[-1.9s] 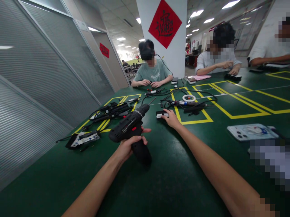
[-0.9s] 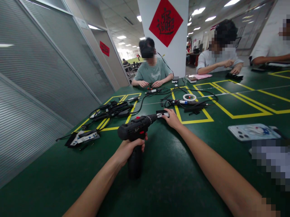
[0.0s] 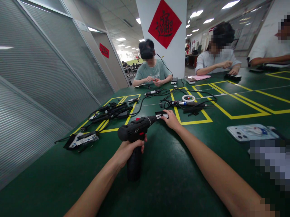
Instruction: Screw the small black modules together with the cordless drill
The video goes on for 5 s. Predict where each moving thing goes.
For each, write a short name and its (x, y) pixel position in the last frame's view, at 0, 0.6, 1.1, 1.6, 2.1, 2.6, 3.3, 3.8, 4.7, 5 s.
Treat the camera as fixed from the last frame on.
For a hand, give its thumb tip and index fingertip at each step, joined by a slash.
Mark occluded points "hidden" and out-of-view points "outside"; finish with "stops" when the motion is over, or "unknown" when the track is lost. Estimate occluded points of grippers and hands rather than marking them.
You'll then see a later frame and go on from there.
left hand: (145, 141)/(148, 137) (150, 145)/(152, 144) (149, 143)/(151, 136) (148, 142)/(150, 140) (148, 142)/(150, 140) (149, 143)/(150, 140) (148, 143)/(150, 141) (148, 142)/(150, 139) (150, 139)/(152, 137) (150, 139)/(152, 138)

